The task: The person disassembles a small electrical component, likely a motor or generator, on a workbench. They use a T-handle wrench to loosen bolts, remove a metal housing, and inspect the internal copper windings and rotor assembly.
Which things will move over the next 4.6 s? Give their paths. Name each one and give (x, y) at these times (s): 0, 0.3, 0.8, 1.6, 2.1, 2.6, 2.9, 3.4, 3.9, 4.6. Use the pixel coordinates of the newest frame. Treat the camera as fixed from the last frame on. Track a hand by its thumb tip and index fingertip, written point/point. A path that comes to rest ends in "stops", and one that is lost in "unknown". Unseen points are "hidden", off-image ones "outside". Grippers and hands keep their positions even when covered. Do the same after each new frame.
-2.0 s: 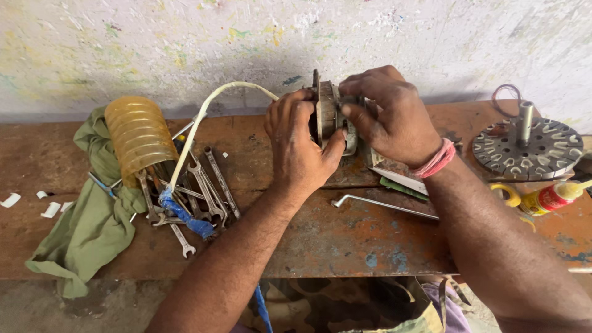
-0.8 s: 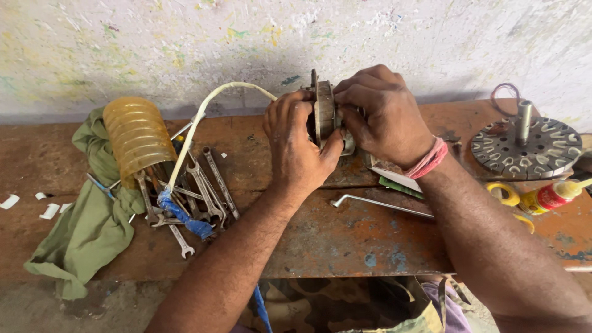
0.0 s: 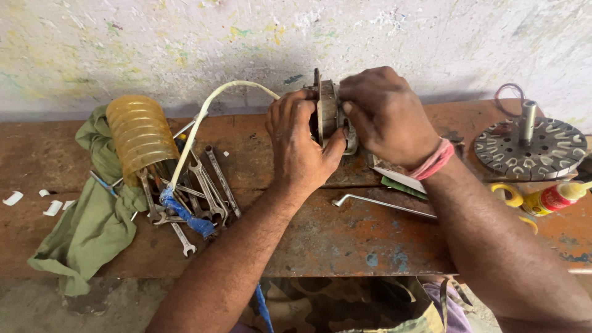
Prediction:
left hand: (339, 131)/(316, 104) (339, 131)/(316, 105) (339, 131)/(316, 105) (316, 123)/(311, 108) (310, 115)/(311, 103) (310, 116)/(310, 106) (307, 115)/(307, 104) (312, 117)/(309, 96) (279, 97)/(283, 92) (373, 163)/(372, 153)
right hand: (343, 100)/(339, 99) (345, 106)/(340, 103) (349, 110)/(346, 103) (344, 110)/(348, 107) (366, 91)/(365, 91) (406, 144)/(401, 144) (412, 113)/(414, 115) (349, 121)/(345, 110) (362, 100)/(362, 101) (407, 172)/(414, 162)

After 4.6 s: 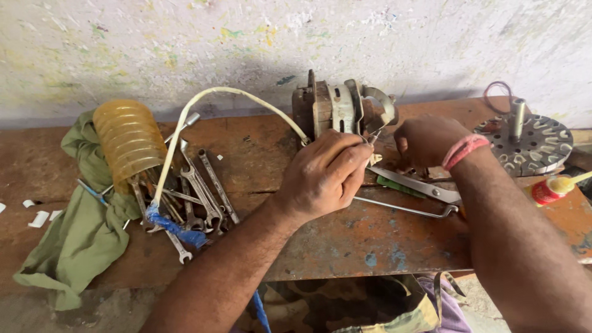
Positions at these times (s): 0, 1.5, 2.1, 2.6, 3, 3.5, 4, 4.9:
left hand: (368, 160)/(367, 150) (355, 153)/(359, 145) (354, 152)/(357, 143) (356, 152)/(359, 143) (357, 151)/(360, 143) (332, 131)/(332, 114) (258, 112)/(268, 123) (282, 98)/(306, 95)
right hand: (399, 167)/(406, 158) (385, 142)/(384, 132) (385, 131)/(374, 118) (398, 114)/(378, 118) (398, 124)/(379, 112) (416, 128)/(414, 126) (401, 95)/(393, 108) (394, 95)/(381, 99)

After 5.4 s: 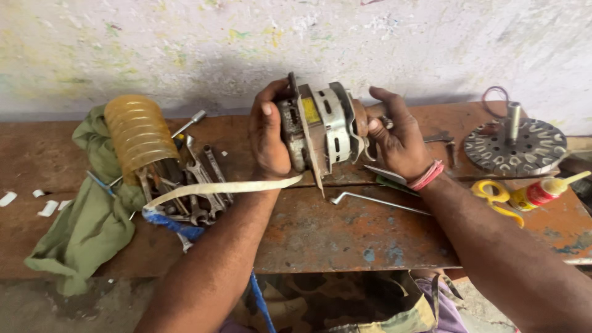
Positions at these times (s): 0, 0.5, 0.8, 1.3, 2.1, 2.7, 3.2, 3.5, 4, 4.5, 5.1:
metal electric motor with white cable: (328, 127) (312, 127) (326, 131) (347, 132) (358, 132) (357, 132) (351, 132) (354, 132) (357, 133) (359, 132) (363, 132)
left hand: (270, 109)/(292, 83) (283, 97)/(282, 66) (307, 122)/(300, 93) (305, 111)/(311, 100) (308, 152)/(307, 124) (315, 150)/(309, 151) (313, 148)/(313, 163) (323, 157)/(312, 145) stops
right hand: (368, 125)/(375, 89) (368, 120)/(374, 95) (377, 113)/(385, 82) (404, 98)/(405, 103) (407, 98)/(404, 103) (403, 99)/(401, 105) stops

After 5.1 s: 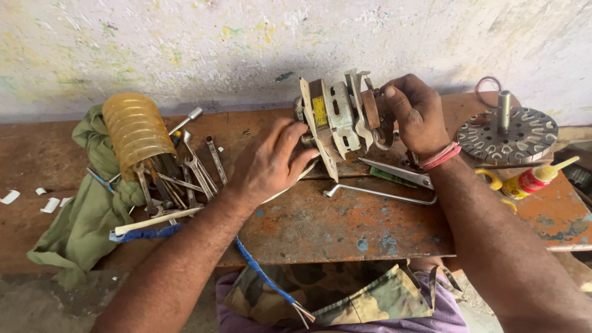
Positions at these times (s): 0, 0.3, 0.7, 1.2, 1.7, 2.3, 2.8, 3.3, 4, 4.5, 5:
left hand: (312, 148)/(300, 132) (310, 146)/(300, 130) (313, 136)/(305, 124) (308, 130)/(300, 124) (308, 131)/(299, 123) (302, 130)/(296, 129) (301, 127)/(297, 140) (299, 123)/(297, 137) (302, 116)/(300, 108) stops
right hand: (389, 89)/(385, 94) (389, 90)/(387, 97) (398, 89)/(397, 98) stops

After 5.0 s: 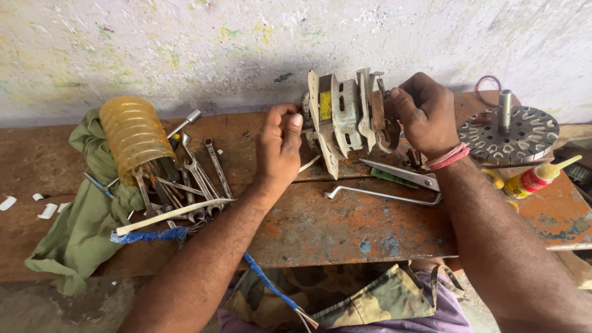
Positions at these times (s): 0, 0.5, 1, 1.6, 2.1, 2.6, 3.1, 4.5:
left hand: (299, 118)/(301, 110) (296, 116)/(297, 106) (293, 121)/(287, 104) (298, 124)/(292, 100) (302, 124)/(292, 101) (299, 119)/(294, 103) (298, 116)/(298, 105) (295, 121)/(290, 106)

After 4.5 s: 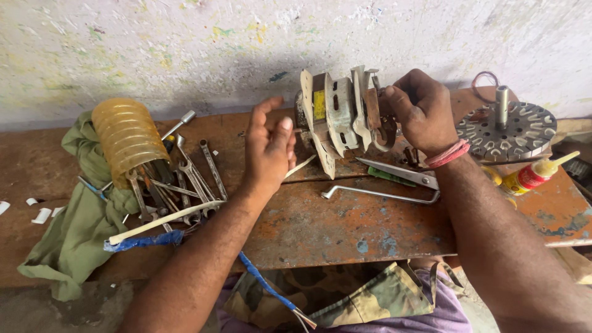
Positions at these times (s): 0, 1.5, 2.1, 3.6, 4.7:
long thin metal bolt: (299, 131) (324, 152) (348, 166) (344, 171) (345, 176)
small metal nut: hidden hidden (371, 154) (358, 166) (359, 169)
left hand: (289, 121)/(283, 105) (327, 162)/(319, 157) (335, 179)/(330, 176) (336, 183)/(325, 182) (338, 184)/(327, 183)
right hand: (391, 91)/(393, 96) (405, 167)/(399, 160) (379, 161)/(376, 152) (367, 173)/(361, 155) (359, 177)/(356, 162)

